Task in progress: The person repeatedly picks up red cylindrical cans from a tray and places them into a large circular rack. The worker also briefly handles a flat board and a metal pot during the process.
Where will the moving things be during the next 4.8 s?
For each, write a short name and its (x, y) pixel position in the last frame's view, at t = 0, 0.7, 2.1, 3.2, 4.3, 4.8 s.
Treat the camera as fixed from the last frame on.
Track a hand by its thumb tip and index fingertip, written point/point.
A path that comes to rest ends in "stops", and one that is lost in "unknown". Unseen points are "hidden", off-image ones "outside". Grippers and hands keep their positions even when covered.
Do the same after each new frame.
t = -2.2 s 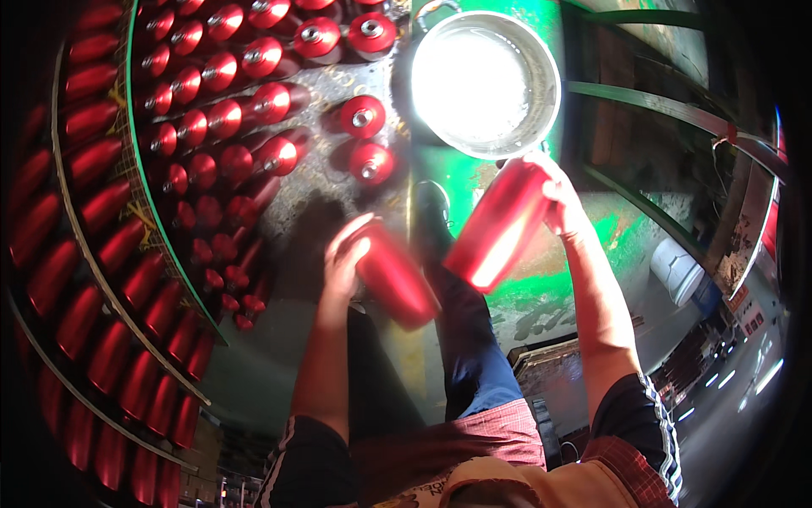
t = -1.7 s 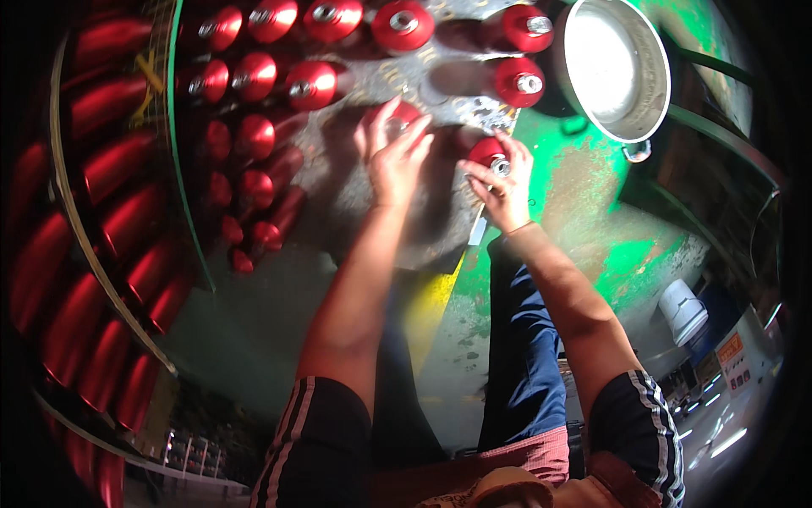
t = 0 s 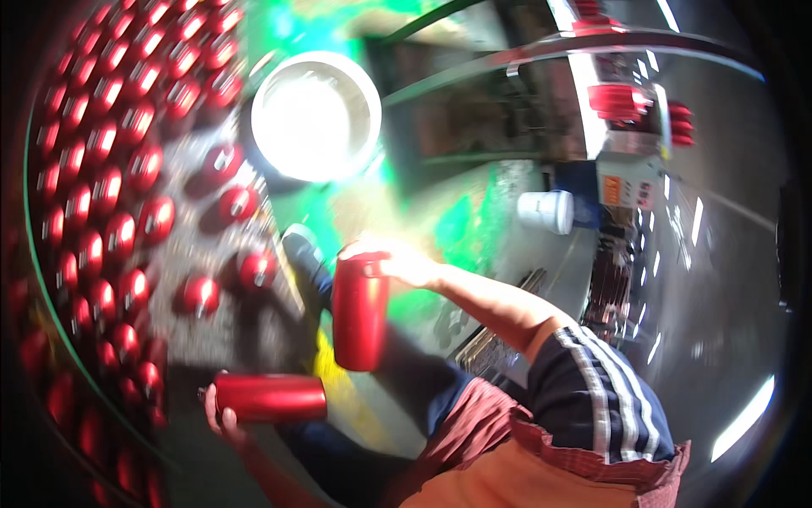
red metal bottle: (270, 398) (332, 176) (210, 372) stops
red metal bottle: (360, 311) (433, 115) (261, 339) stops
red metal bottle: hidden hidden (166, 422) (203, 410) (375, 341) (296, 382)
red metal bottle: hidden hidden (163, 381) (279, 282) (416, 216) (320, 304)
left hand: (225, 411)/(211, 379) (342, 119)/(364, 118) (187, 422)/(168, 424) (175, 440)/(143, 411) (313, 352)/(305, 327) (298, 363)/(287, 373)
right hand: (362, 276)/(341, 260) (408, 96)/(395, 94) (218, 396)/(191, 405) (299, 229)/(283, 202) (437, 191)/(414, 159) (332, 318)/(325, 330)

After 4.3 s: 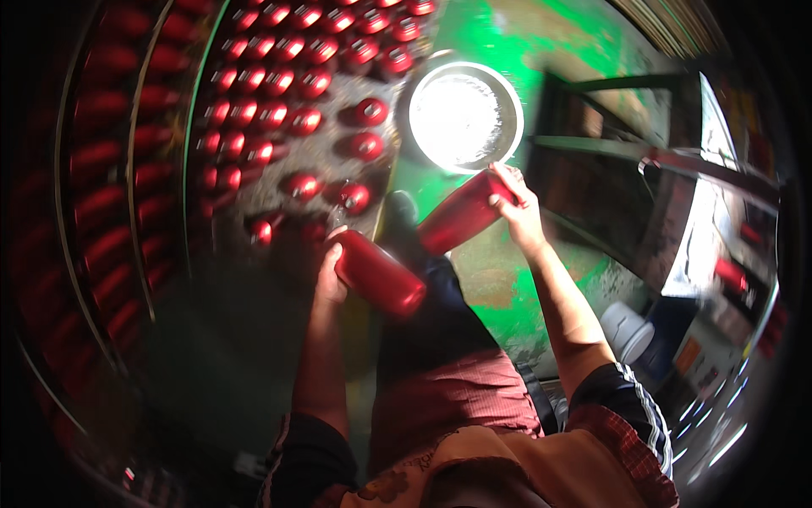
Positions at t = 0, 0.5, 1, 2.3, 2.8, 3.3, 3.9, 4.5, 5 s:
red metal bottle: (351, 197) (351, 197) (351, 197) (687, 410) (662, 410) (669, 378) (736, 293) stops
red metal bottle: (315, 230) (315, 230) (315, 230) (399, 361) (643, 402) (709, 362) (748, 297) (741, 304) (732, 289)
red metal bottle: (378, 273) (315, 274) (331, 265) (370, 399) (574, 434) (679, 384) (735, 308) (725, 318) (714, 293)
red metal bottle: (467, 212) (368, 238) (352, 235) (653, 471) (658, 452) (671, 423) (732, 320) (737, 302) (737, 291)
left hand: (335, 244)/(345, 228) (328, 264)/(315, 263) (327, 258)/(322, 254) (357, 374)/(352, 370) (617, 402)/(625, 405) (710, 343)/(717, 339) (740, 282)/(744, 277) (730, 290)/(732, 283) (720, 282)/(722, 270)
right hand: (490, 203)/(489, 170) (374, 252)/(362, 253) (363, 252)/(350, 256) (665, 439)/(669, 436) (644, 429)/(657, 421) (656, 408)/(666, 401) (738, 297)/(737, 295) (738, 278)/(738, 275) (733, 250)/(737, 245)

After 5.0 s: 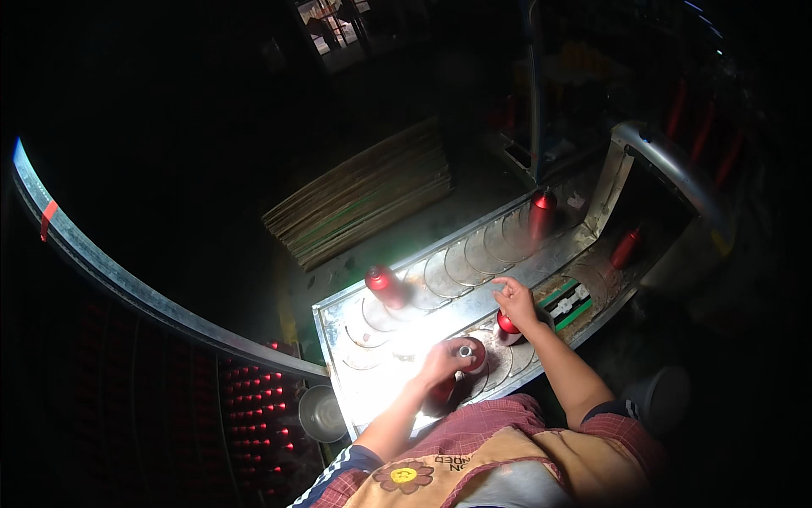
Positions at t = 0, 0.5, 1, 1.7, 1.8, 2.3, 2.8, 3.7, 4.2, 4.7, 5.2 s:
red metal bottle: (272, 468) (272, 468) (272, 468) (272, 468) (272, 468) (272, 468) (272, 463) (253, 479) (293, 462) (365, 423) (431, 344)
red metal bottle: (276, 489) (276, 489) (276, 489) (276, 489) (276, 489) (280, 493) (283, 479) (261, 501) (294, 484) (345, 451) (420, 388)
red metal bottle: (467, 356) (512, 357) (512, 357) hidden hidden hidden hidden hidden hidden hidden hidden
red metal bottle: (440, 394) (444, 367) (474, 363) (474, 363) (474, 363) hidden hidden hidden hidden hidden hidden
red metal bottle: (510, 326) (547, 321) (547, 321) hidden hidden hidden hidden hidden hidden hidden hidden
red metal bottle: (280, 431) (280, 431) (280, 431) (280, 431) (280, 431) (280, 431) (282, 430) (223, 458) outside (494, 470) (481, 324)
red metal bottle: (283, 448) (283, 448) (283, 448) (283, 448) (283, 448) (282, 445) (291, 444) (325, 494) outside (497, 504) (507, 360)
red metal bottle: hidden hidden (492, 242) (492, 242) (492, 242) (492, 242) (492, 242) (492, 242) (492, 242) (492, 242) (383, 364)
left hand: (472, 361)/(474, 345) (455, 358)/(455, 343) (391, 495)/(399, 494) (280, 504)/(284, 502) (275, 503)/(278, 502) (274, 490)/(273, 490) (286, 472)/(282, 469) (253, 494)/(253, 490) (308, 458)/(312, 452) (378, 420)/(379, 413) (428, 350)/(427, 345)
right hand: (496, 292)/(495, 280) (550, 371)/(556, 358) (470, 465)/(470, 457) (297, 480)/(297, 474) (289, 478)/(289, 471) (289, 448)/(283, 446) (289, 432)/(289, 424) (252, 474)/(246, 468) outside/(386, 499) (486, 451)/(489, 440) (488, 327)/(485, 318)

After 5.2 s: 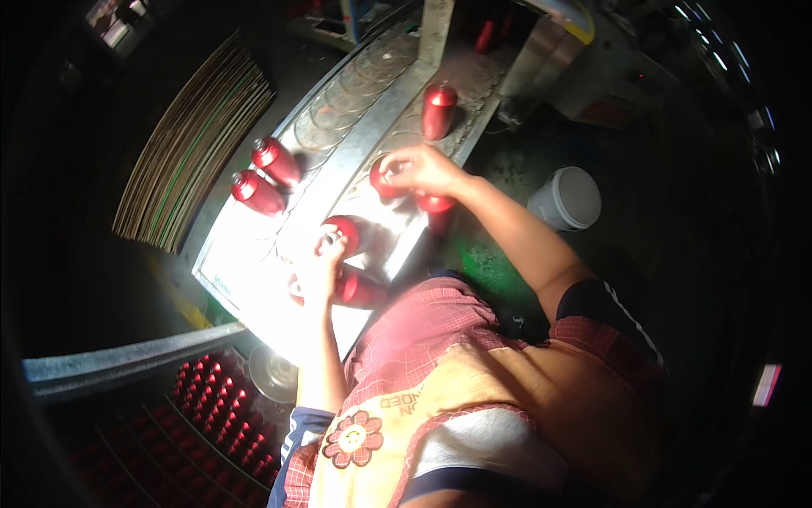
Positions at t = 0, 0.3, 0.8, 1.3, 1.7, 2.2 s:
red metal bottle: (339, 237) (360, 226) (383, 196) (412, 161) (425, 126) (431, 104)
red metal bottle: (355, 288) (397, 269) (384, 279) (386, 258) (305, 159) (281, 153)
red metal bottle: (391, 178) (397, 152) (441, 67) stops
red metal bottle: (436, 207) (442, 169) (439, 104) (458, 51) stops
red metal bottle: (304, 287) (336, 269) (346, 222) (390, 193) (395, 129) (395, 129)
left hand: (339, 246)/(334, 241) (370, 216)/(362, 209) (358, 239)/(331, 227) (381, 211)/(369, 195) (267, 123)/(261, 118) (252, 161)/(249, 151)
right hand: (389, 189)/(380, 181) (389, 173)/(381, 168) (402, 84)/(398, 76) (407, 168)/(399, 148) (415, 120)/(417, 103) (462, 216)/(463, 197)

